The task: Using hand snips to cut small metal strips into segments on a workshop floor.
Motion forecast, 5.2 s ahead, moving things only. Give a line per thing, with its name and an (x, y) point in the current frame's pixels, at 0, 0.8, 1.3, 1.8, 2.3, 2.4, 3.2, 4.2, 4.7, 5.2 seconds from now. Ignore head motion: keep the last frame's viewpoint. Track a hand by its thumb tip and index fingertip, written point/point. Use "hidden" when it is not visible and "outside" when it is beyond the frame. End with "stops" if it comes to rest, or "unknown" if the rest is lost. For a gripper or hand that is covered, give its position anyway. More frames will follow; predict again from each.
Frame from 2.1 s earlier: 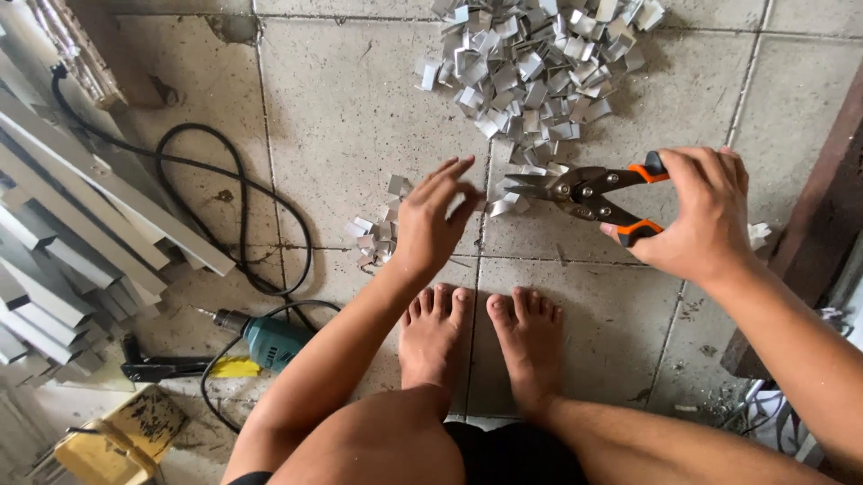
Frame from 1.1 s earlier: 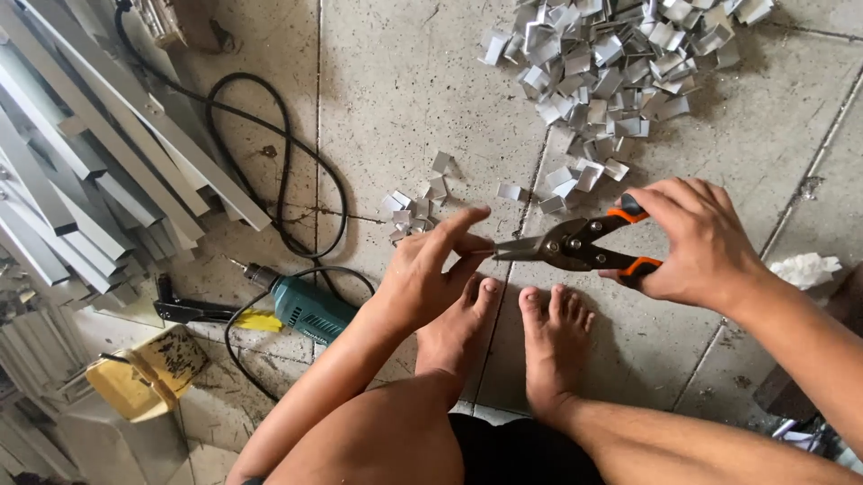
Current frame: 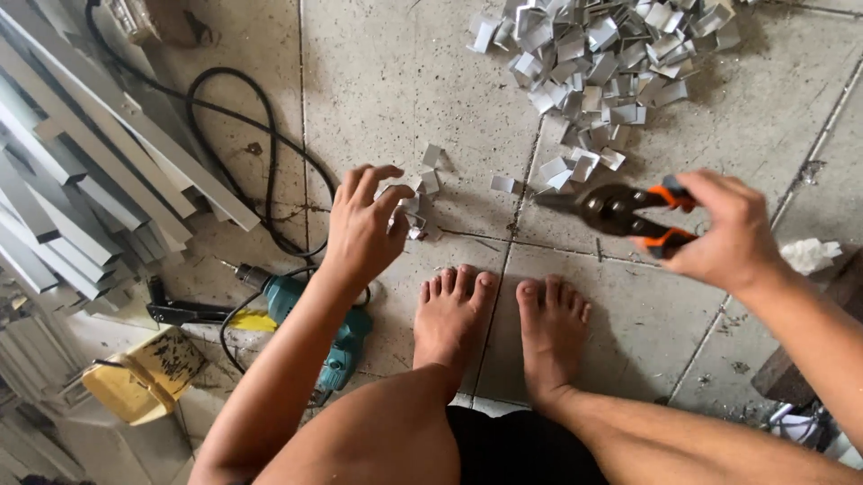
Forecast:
orange and black hand snips: (618, 212) (620, 210) (599, 235) (599, 245) (587, 253) (584, 253) (722, 171) (634, 193) (630, 195) (609, 219)
small aluminum angle piece: (503, 185) (482, 199) (492, 234) (487, 248) (482, 259) (483, 264) hidden hidden hidden hidden
small aluminum angle piece: hidden hidden hidden hidden hidden hidden (534, 188) (490, 195) (484, 200) (491, 217)
left hand: (402, 206)/(409, 191) (496, 194)/(496, 189) (491, 241)/(488, 230) (487, 263)/(478, 252) (486, 263)/(469, 261) (490, 267)/(471, 263) (551, 190)/(540, 162) (495, 205)/(503, 182) (479, 202)/(486, 185) (483, 217)/(486, 207)
right hand: (642, 228)/(664, 193) (640, 240)/(678, 183) (649, 253)/(659, 191) (630, 246)/(653, 196) (643, 233)/(643, 218) (627, 240)/(639, 228) (701, 202)/(748, 171) (653, 216)/(690, 180) (653, 217)/(687, 170) (623, 238)/(661, 186)

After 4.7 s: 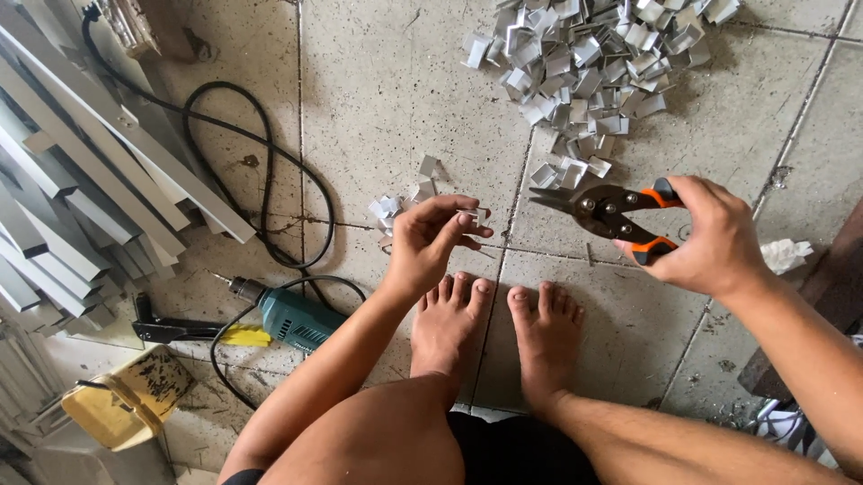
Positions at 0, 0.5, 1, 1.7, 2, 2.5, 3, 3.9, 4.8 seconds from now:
orange and black hand snips: (610, 212) (591, 235) (574, 249) (592, 230) (564, 235) (609, 213) (645, 221) (590, 256) (580, 254)
small aluminum angle piece: (473, 217) (481, 233) (479, 254) (461, 225) (479, 237) (414, 236) hidden hidden hidden
small aluminum angle piece: (476, 51) (476, 51) (476, 51) (476, 51) (476, 51) (476, 51) (501, 52) (501, 240) (493, 270)
left hand: (469, 219)/(475, 203) (472, 233)/(476, 224) (478, 250)/(477, 246) (467, 239)/(467, 225) (485, 254)/(490, 237) (436, 231)/(439, 218) (483, 78)/(484, 61) (494, 256)/(468, 244) (481, 274)/(455, 270)
right hand: (632, 232)/(661, 188) (605, 253)/(638, 203) (594, 249)/(626, 212) (605, 236)/(633, 204) (583, 253)/(613, 186) (608, 245)/(636, 208) (636, 251)/(671, 216) (622, 289)/(644, 213) (620, 234)/(633, 222)

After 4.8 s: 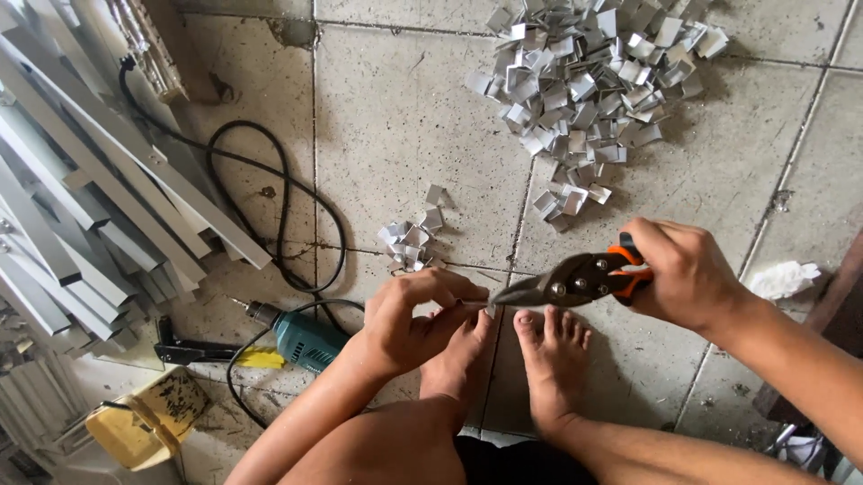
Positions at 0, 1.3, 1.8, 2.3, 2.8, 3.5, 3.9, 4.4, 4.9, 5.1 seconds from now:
orange and black hand snips: (580, 280) (601, 235) (590, 267) (588, 266) (593, 245) (619, 243) (597, 229) (582, 251) (580, 252) (585, 243)
small aluminum angle piece: hidden (495, 226) (486, 282) (486, 283) (408, 277) hidden hidden hidden hidden hidden
small aluminum angle piece: (477, 82) (477, 82) (477, 82) (477, 82) (477, 82) (458, 71) (454, 207) (415, 265) (415, 274) (413, 273)
left hand: (478, 304)/(451, 300) (494, 227)/(493, 220) (476, 288)/(478, 279) (478, 291)/(480, 281) (427, 271)/(426, 263) (473, 95)/(472, 83) (483, 219)/(475, 208) (466, 256)/(441, 266) (467, 271)/(442, 269) (464, 269)/(440, 272)
right hand: (618, 260)/(629, 248) (624, 265)/(662, 185) (614, 257)/(661, 230) (620, 246)/(662, 216) (634, 242)/(659, 222) (671, 253)/(686, 215) (647, 256)/(673, 183) (653, 240)/(657, 218) (624, 231)/(649, 214) (639, 247)/(643, 191)

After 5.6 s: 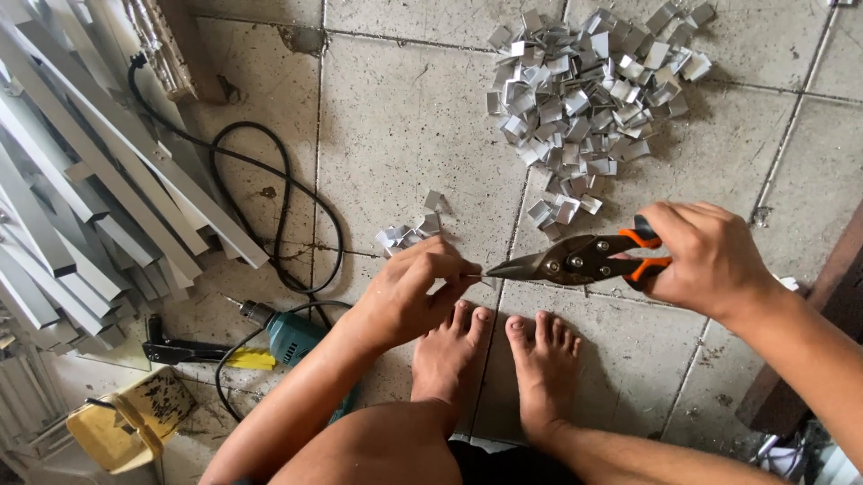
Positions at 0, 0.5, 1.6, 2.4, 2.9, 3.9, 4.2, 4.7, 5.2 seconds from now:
orange and black hand snips: (580, 260) (612, 236) (598, 249) (570, 279) (644, 241) (604, 274) (566, 283) (553, 293) (559, 302)
small aluminum angle piece: hidden hidden (468, 230) (470, 285) (404, 282) hidden hidden hidden hidden
small aluminum angle piece: hidden hidden hidden hidden hidden (502, 275) (465, 291) (463, 304) (462, 307)
left hand: (469, 277)/(451, 277) (448, 171)/(445, 166) (482, 229)/(473, 212) (465, 286)/(454, 278) (422, 280)/(415, 266) (503, 279)/(503, 257) (469, 293)/(463, 274) (463, 308)/(446, 294) (462, 308)/(440, 294)
right hand: (617, 237)/(651, 240) (655, 240)/(678, 196) (638, 268)/(661, 199) (597, 287)/(636, 234) (668, 237)/(718, 200) (644, 301)/(667, 238) (611, 308)/(618, 238) (614, 298)/(604, 246) (600, 293)/(603, 241)

